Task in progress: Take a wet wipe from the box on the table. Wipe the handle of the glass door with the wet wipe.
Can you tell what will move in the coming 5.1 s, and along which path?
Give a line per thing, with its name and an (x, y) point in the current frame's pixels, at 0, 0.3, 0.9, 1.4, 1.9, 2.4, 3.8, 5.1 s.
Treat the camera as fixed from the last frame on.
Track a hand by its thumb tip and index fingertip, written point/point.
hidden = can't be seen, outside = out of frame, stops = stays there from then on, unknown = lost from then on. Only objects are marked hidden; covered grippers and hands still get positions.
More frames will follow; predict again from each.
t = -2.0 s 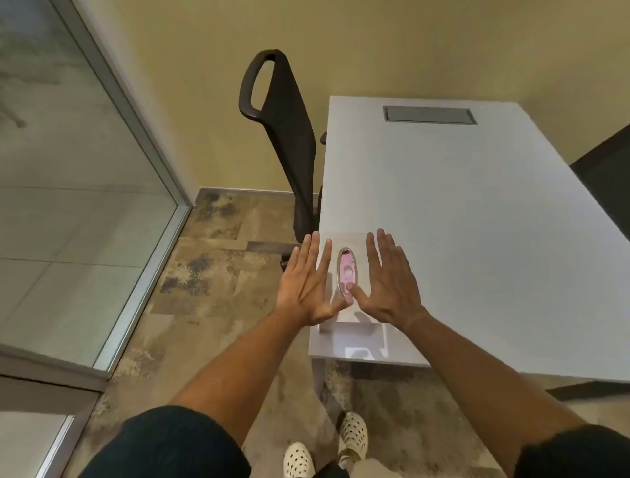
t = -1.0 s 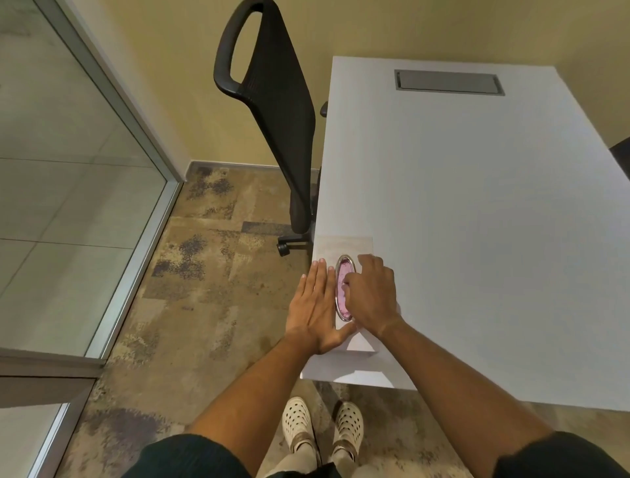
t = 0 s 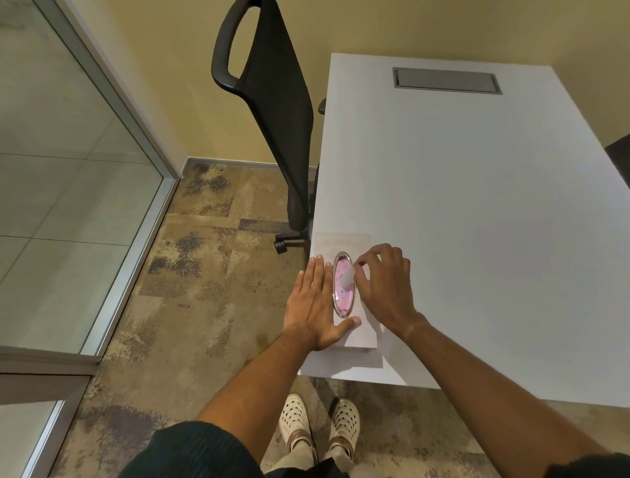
white wet wipe: (348, 277) (350, 267) (372, 269) (351, 236) (216, 250) outside outside outside
left hand: (363, 315)/(332, 262) (362, 315)/(330, 262) (360, 319)/(326, 266) (334, 296)/(290, 243) (224, 313)/(145, 267) outside unknown
right hand: (355, 265)/(362, 264) (363, 250)/(366, 247) (387, 238)/(382, 243) (336, 240)/(342, 218) (238, 264)/(211, 236) outside outside outside

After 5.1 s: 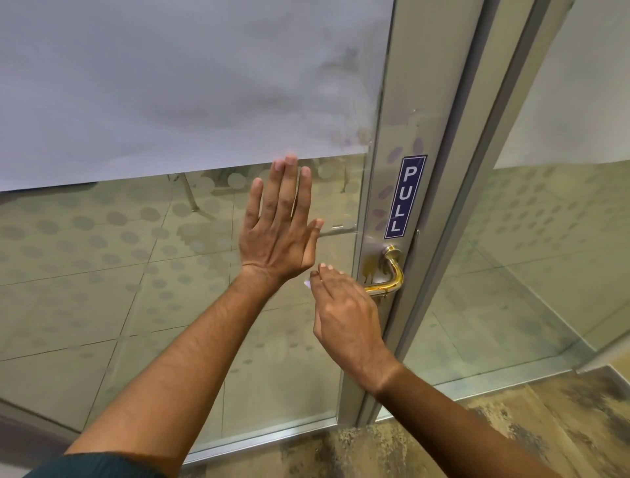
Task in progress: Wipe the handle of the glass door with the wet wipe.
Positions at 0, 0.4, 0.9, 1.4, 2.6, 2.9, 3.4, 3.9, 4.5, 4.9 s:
white wet wipe: (308, 285) (354, 289) (325, 294) (385, 275) (394, 277) (389, 285) (334, 308) (328, 291) (342, 302) (403, 290)
right hand: (325, 299)/(317, 275) (382, 310)/(359, 279) (358, 315)/(335, 283) (397, 297)/(387, 267) (394, 265)/(397, 263) (394, 275)/(399, 269) (334, 303)/(334, 294) (325, 306)/(320, 284) (358, 318)/(357, 299) (411, 282)/(419, 267)

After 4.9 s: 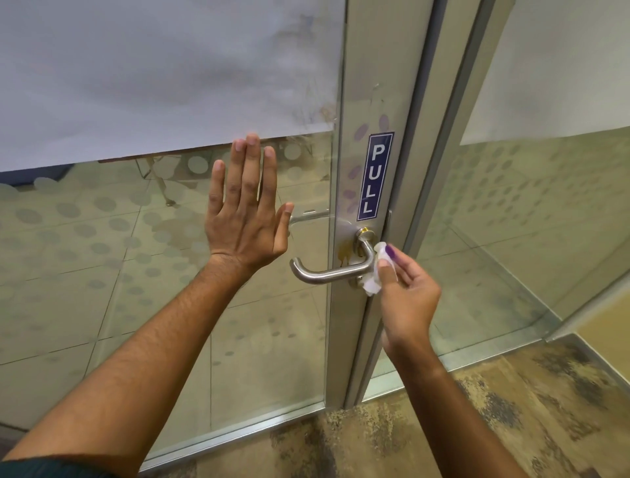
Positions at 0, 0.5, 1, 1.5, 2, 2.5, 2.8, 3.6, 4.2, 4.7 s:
white wet wipe: (377, 270) (363, 235) (364, 238) (368, 238) (357, 239) (371, 247) (376, 239) (376, 238) (377, 245) (376, 262)
right hand: (384, 262)/(391, 246) (362, 249)/(360, 233) (347, 263)/(355, 232) (346, 261)/(353, 233) (351, 257)/(357, 230) (378, 241)/(377, 228) (372, 256)/(378, 237) (369, 276)/(381, 238) (362, 276)/(366, 254) (366, 287)/(366, 263)

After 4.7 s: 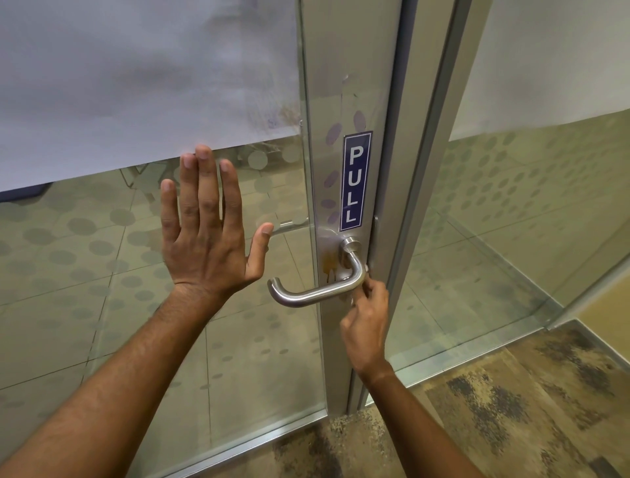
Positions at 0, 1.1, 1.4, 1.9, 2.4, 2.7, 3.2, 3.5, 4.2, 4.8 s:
white wet wipe: (366, 271) (333, 265) (324, 258) (324, 265) (324, 265) (322, 261) (320, 258) (317, 256) (320, 275) (326, 312)
right hand: (357, 300)/(355, 273) (326, 298)/(331, 272) (309, 298)/(324, 260) (304, 308)/(323, 264) (304, 306)/(324, 262) (302, 307)/(322, 261) (302, 303)/(317, 254) (308, 301)/(317, 250) (323, 314)/(324, 270) (328, 314)/(327, 300)

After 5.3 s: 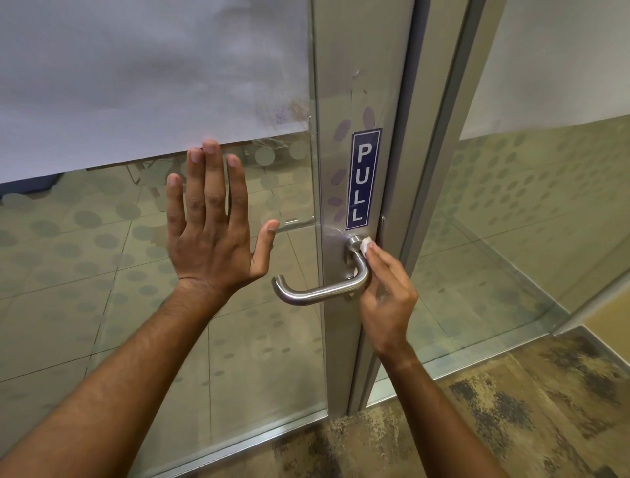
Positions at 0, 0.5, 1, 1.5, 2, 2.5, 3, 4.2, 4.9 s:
white wet wipe: (366, 245) (350, 269) (340, 262) (350, 269) (376, 291) (379, 256) (343, 274) (359, 240) (376, 264)
right hand: (362, 271)/(373, 244) (350, 272)/(363, 254) (334, 267)/(345, 261) (357, 267)/(365, 258) (366, 291)/(360, 283) (374, 258)/(381, 253) (333, 303)/(338, 277) (369, 260)/(368, 238) (384, 270)/(383, 244)

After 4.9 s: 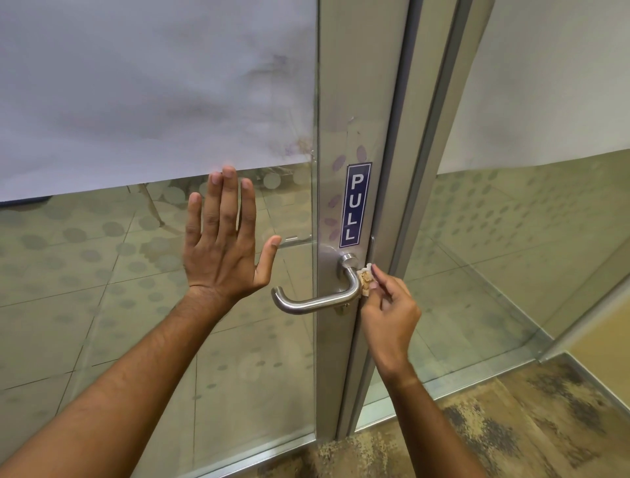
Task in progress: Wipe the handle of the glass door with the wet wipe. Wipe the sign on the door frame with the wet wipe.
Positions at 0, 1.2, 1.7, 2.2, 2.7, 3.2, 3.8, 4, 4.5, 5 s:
white wet wipe: (366, 279) (349, 157) (361, 145) (354, 146) (353, 137) (340, 153) (325, 200) (334, 153) (340, 186) (330, 180)
left hand: (273, 226)/(235, 172) (277, 179)/(231, 105) stops
right hand: (373, 285)/(373, 262) (327, 189)/(364, 145) (317, 187)/(372, 143) (331, 185)/(367, 140) (377, 185)/(368, 131) (367, 194)/(350, 154) (354, 214)/(336, 184) (358, 194)/(342, 157) (362, 200)/(351, 171) (322, 238)/(334, 183)

